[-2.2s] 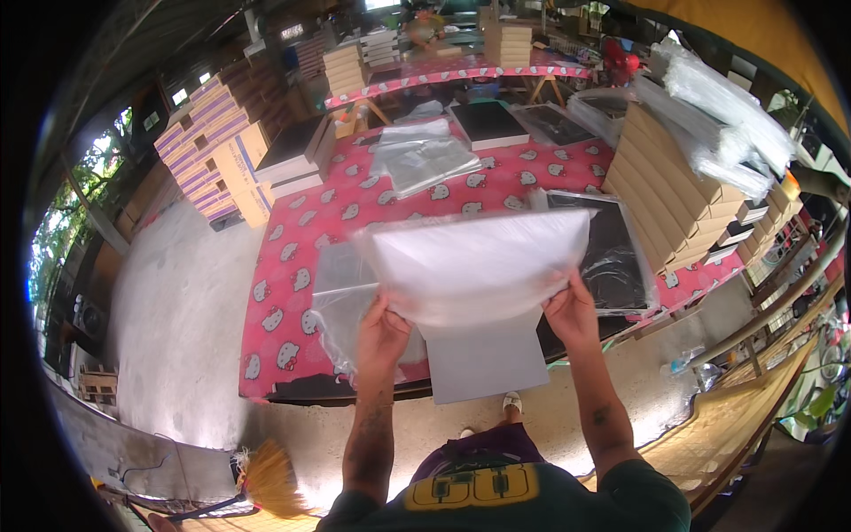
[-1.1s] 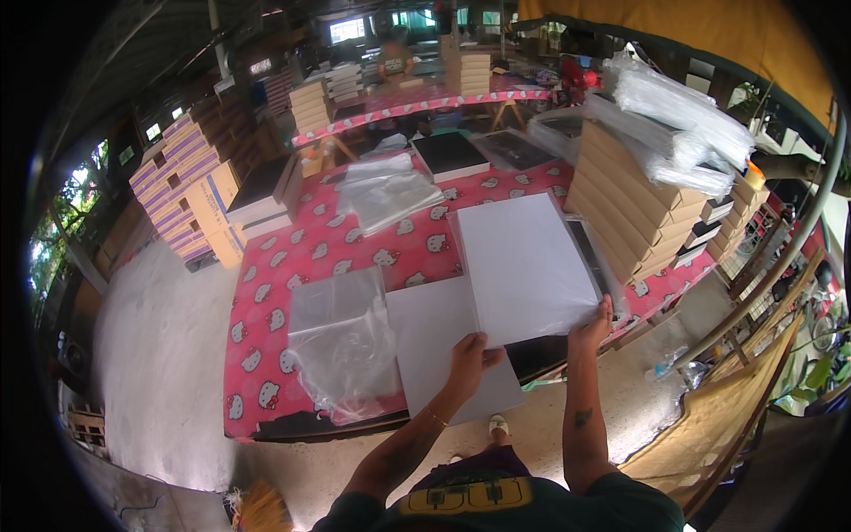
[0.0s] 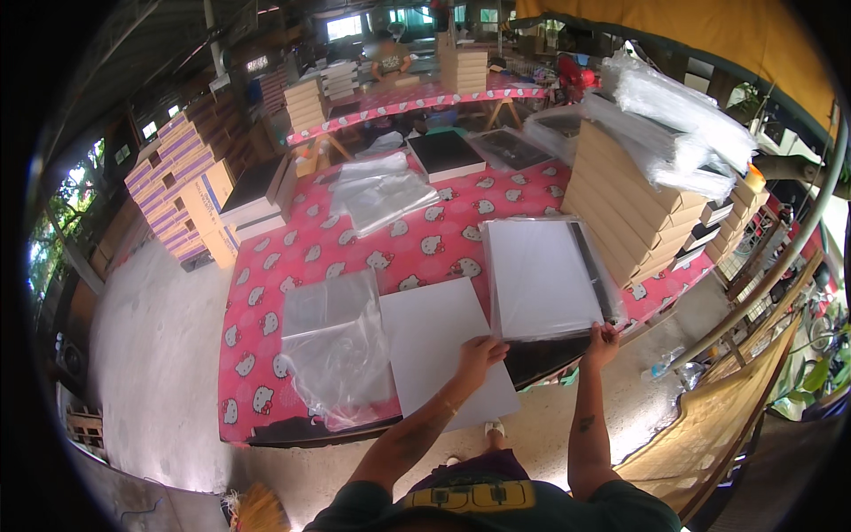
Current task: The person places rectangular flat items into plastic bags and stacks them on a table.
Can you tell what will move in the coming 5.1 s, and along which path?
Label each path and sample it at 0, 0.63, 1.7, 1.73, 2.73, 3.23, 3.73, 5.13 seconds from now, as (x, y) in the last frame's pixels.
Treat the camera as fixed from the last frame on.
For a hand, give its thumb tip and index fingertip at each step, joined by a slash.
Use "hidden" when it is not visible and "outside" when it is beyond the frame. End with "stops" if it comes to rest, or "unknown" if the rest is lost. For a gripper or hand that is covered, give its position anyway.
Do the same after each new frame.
clear plastic bag: (338, 354) (335, 352) (402, 355) (401, 356) (444, 381) (458, 345) (482, 421) (462, 436)
left hand: (492, 337)/(497, 338) (335, 381)/(333, 378) (385, 332)/(389, 332) (392, 338)/(396, 338) (410, 394)/(416, 355) (395, 371)/(387, 364) (410, 415)/(407, 414) (414, 442)/(407, 426)
right hand: (597, 323)/(605, 323) (526, 340)/(533, 326) (443, 371)/(436, 355) (442, 371)/(434, 355) (462, 381)/(455, 348) (511, 348)/(515, 324) (536, 349)/(517, 365) (518, 413)/(519, 392)

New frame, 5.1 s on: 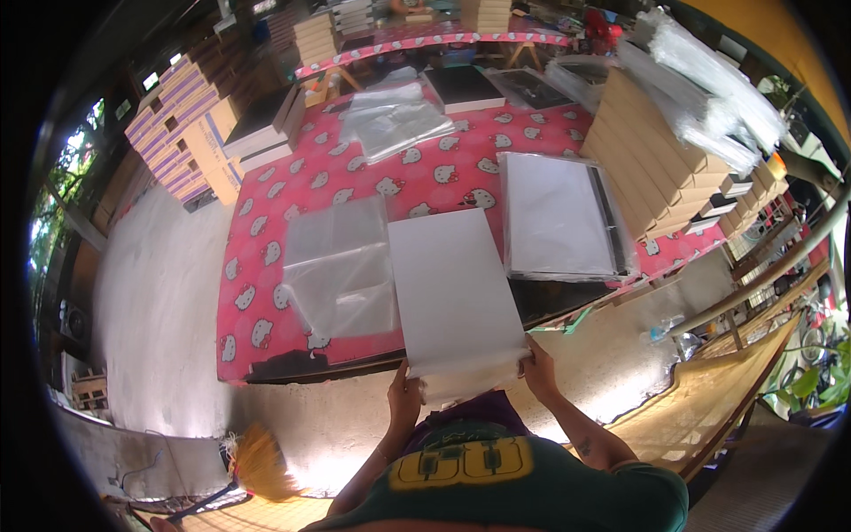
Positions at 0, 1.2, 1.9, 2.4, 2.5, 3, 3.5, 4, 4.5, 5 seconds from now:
black and white flat board: (455, 293) (438, 220) (566, 212) (573, 220) stops
clear plastic bag: (468, 375) (436, 220) (566, 212) (573, 220) stops
clear plastic bag: (340, 270) (340, 270) (340, 270) (341, 270) (336, 270) (362, 285) (398, 317) (490, 279) (445, 289) (461, 333)
left hand: (416, 379)/(410, 361) (392, 315)/(391, 308) (443, 306)/(446, 308) (346, 326)/(347, 320) (340, 319)/(341, 315) (411, 315)/(412, 302) (312, 310)/(314, 307) (382, 292)/(375, 278) (371, 269)/(384, 274) (441, 321)/(459, 281)
right hand: (523, 356)/(527, 334) (510, 289)/(511, 285) (616, 250)/(614, 250) (634, 274)/(639, 278) (634, 276)/(639, 280) (422, 333)/(412, 328) (518, 278)/(505, 278) (494, 272)/(487, 263) (514, 269)/(488, 269) (497, 331)/(492, 326)

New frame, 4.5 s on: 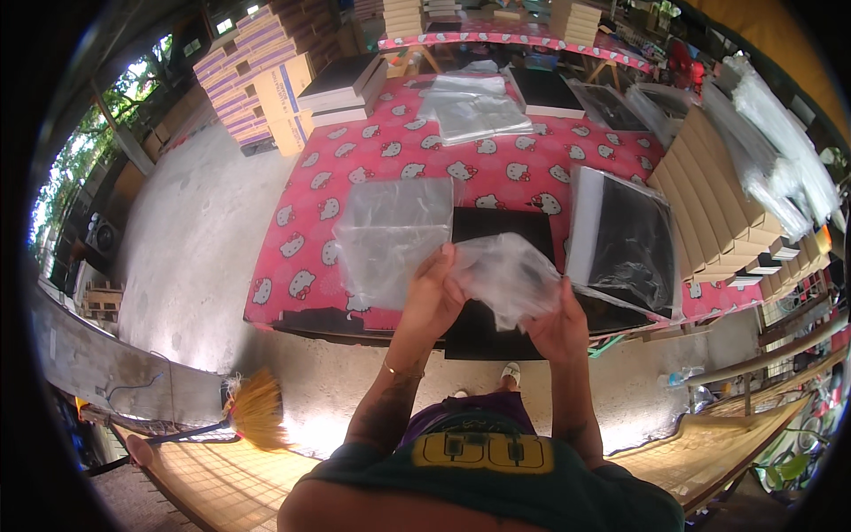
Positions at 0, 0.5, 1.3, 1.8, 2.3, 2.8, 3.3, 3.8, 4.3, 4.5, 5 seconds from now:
black and white flat board: (503, 279) (503, 279) (503, 279) (503, 279) (503, 279) (503, 279) (496, 285) (492, 305) (502, 237) (504, 227) (463, 142)
clear plastic bag: (505, 279) (515, 324) (495, 337) (487, 338) (515, 351) (501, 370) (498, 372) (497, 360) (502, 241) (504, 227) (463, 142)
left hand: (434, 244)/(446, 253) (494, 310)/(521, 274) (447, 312)/(458, 315) (447, 306)/(454, 323) (442, 352)/(451, 346) (445, 365)/(441, 347) (441, 370)/(438, 345) (413, 347)/(418, 328) (398, 255)/(404, 243) (417, 280)/(422, 270) (428, 213)/(433, 206)
right hand: (572, 274)/(548, 269) (543, 332)/(539, 326) (567, 351)/(557, 348) (553, 342)/(541, 344) (590, 332)/(567, 326) (567, 367)/(569, 350) (561, 372)/(564, 345) (593, 358)/(593, 347) (593, 260)/(584, 247) (563, 279)/(558, 275) (574, 281)/(563, 277)

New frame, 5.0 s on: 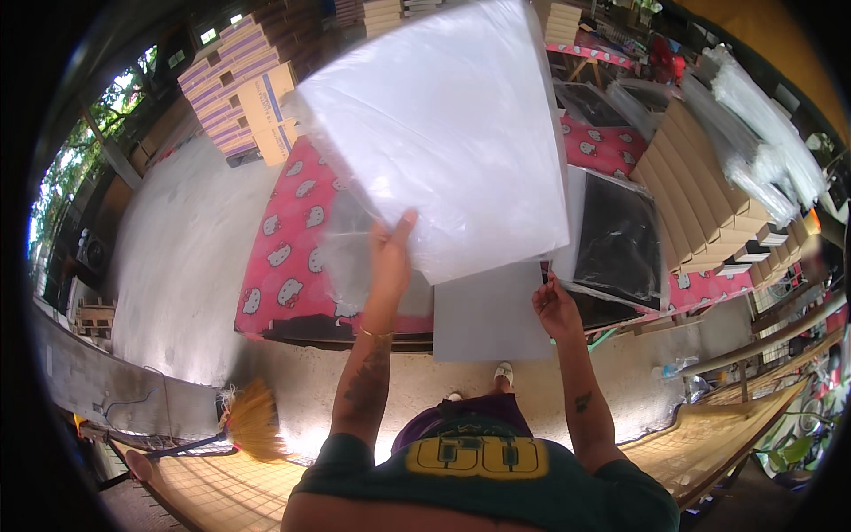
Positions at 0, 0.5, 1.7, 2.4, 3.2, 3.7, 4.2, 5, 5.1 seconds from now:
black and white flat board: (445, 144) (557, 165) (619, 232) stops
clear plastic bag: (445, 144) (558, 165) (619, 232) stops
clear plastic bag: (366, 255) (366, 255) (434, 294) (482, 294) (498, 310) (498, 333) (481, 326) (490, 336) (504, 348)
left hand: (413, 215)/(418, 208) (493, 264)/(503, 276) (470, 307)/(461, 302) (479, 307)/(472, 299) (424, 290)/(419, 287) (451, 316)/(467, 298) (406, 310)/(420, 305) (411, 295)/(429, 311) (439, 341)/(443, 348)
right hand: (561, 279)/(551, 274) (599, 247)/(588, 238) (508, 308)/(486, 302) (518, 303)/(497, 301) (547, 307)/(543, 287) (538, 329)/(529, 318) (547, 332)/(548, 325) (552, 340)/(540, 340) (579, 315)/(564, 316)

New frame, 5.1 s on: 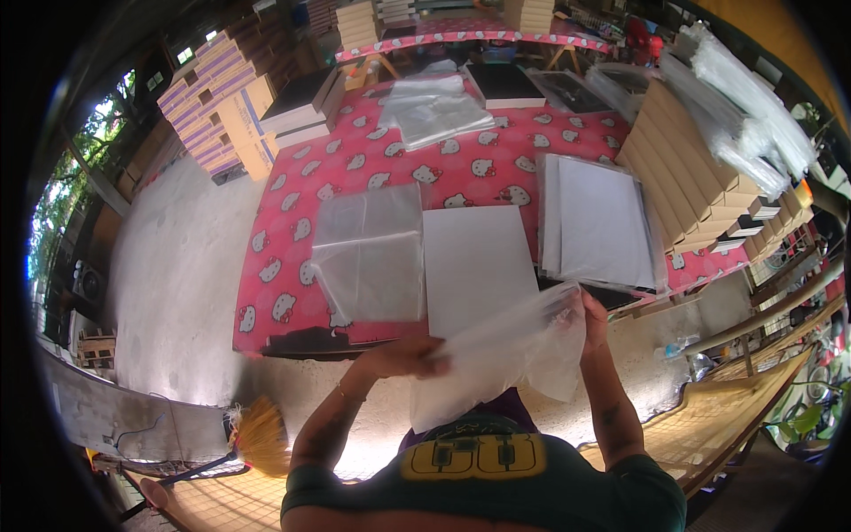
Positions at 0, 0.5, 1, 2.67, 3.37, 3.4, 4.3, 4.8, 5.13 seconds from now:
black and white flat board: (481, 275) (481, 275) (481, 275) (524, 188) (611, 223) stops
clear plastic bag: (499, 354) (489, 360) (490, 369) (525, 187) (611, 223) stops
clear plastic bag: (368, 253) (368, 253) (368, 253) (368, 253) (370, 253) (369, 253) (394, 271) (428, 280) (457, 309)
left hand: (437, 343)/(442, 350) (426, 360)/(442, 347) (436, 367)/(431, 346) (464, 266)/(466, 263) (385, 306)/(384, 303) (383, 304)/(383, 301) (466, 308)/(458, 284) (471, 312)/(466, 302) (440, 292)/(449, 303)
right hand: (577, 307)/(562, 309) (573, 343)/(550, 339) (548, 364)/(552, 334) (608, 278)/(598, 263) (645, 264)/(645, 270) (645, 264)/(646, 273) (468, 310)/(459, 301) (499, 302)/(491, 302) (479, 324)/(470, 310)

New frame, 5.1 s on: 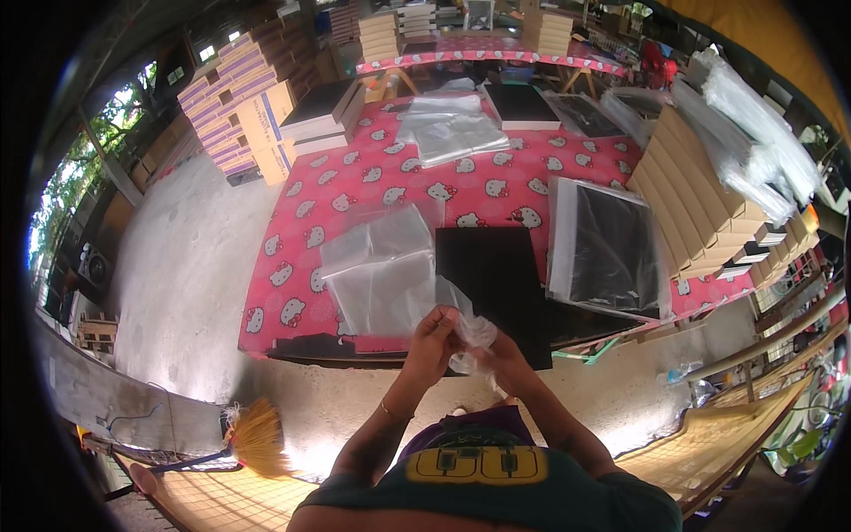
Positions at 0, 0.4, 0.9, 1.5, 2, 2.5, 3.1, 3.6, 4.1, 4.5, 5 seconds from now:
black and white flat board: (491, 293) (491, 293) (491, 293) (491, 293) (491, 293) (491, 293) (491, 293) (491, 293) (478, 299) (477, 332) (490, 257)
clear plastic bag: (463, 326) (483, 331) (465, 339) (492, 357) (489, 314) (478, 354) (513, 370) (493, 388) (483, 361) (477, 337) (491, 257)
left hand: (446, 308)/(455, 319) (443, 319)/(446, 323) (425, 315)/(427, 312) (471, 342)/(488, 308) (437, 329)/(429, 321) (423, 324)/(438, 325) (432, 379)/(442, 378) (438, 384)/(435, 365) (407, 347)/(402, 343) (337, 325)/(351, 296) (416, 316)/(421, 310)
right hand: (483, 341)/(474, 327) (505, 328)/(496, 325) (497, 338)/(488, 324) (507, 359)/(499, 343) (548, 347)/(562, 331) (533, 371)/(524, 361) (581, 348)/(563, 347) (551, 379)/(555, 357) (553, 358)/(555, 347) (620, 344)/(605, 304) (548, 330)/(544, 321)

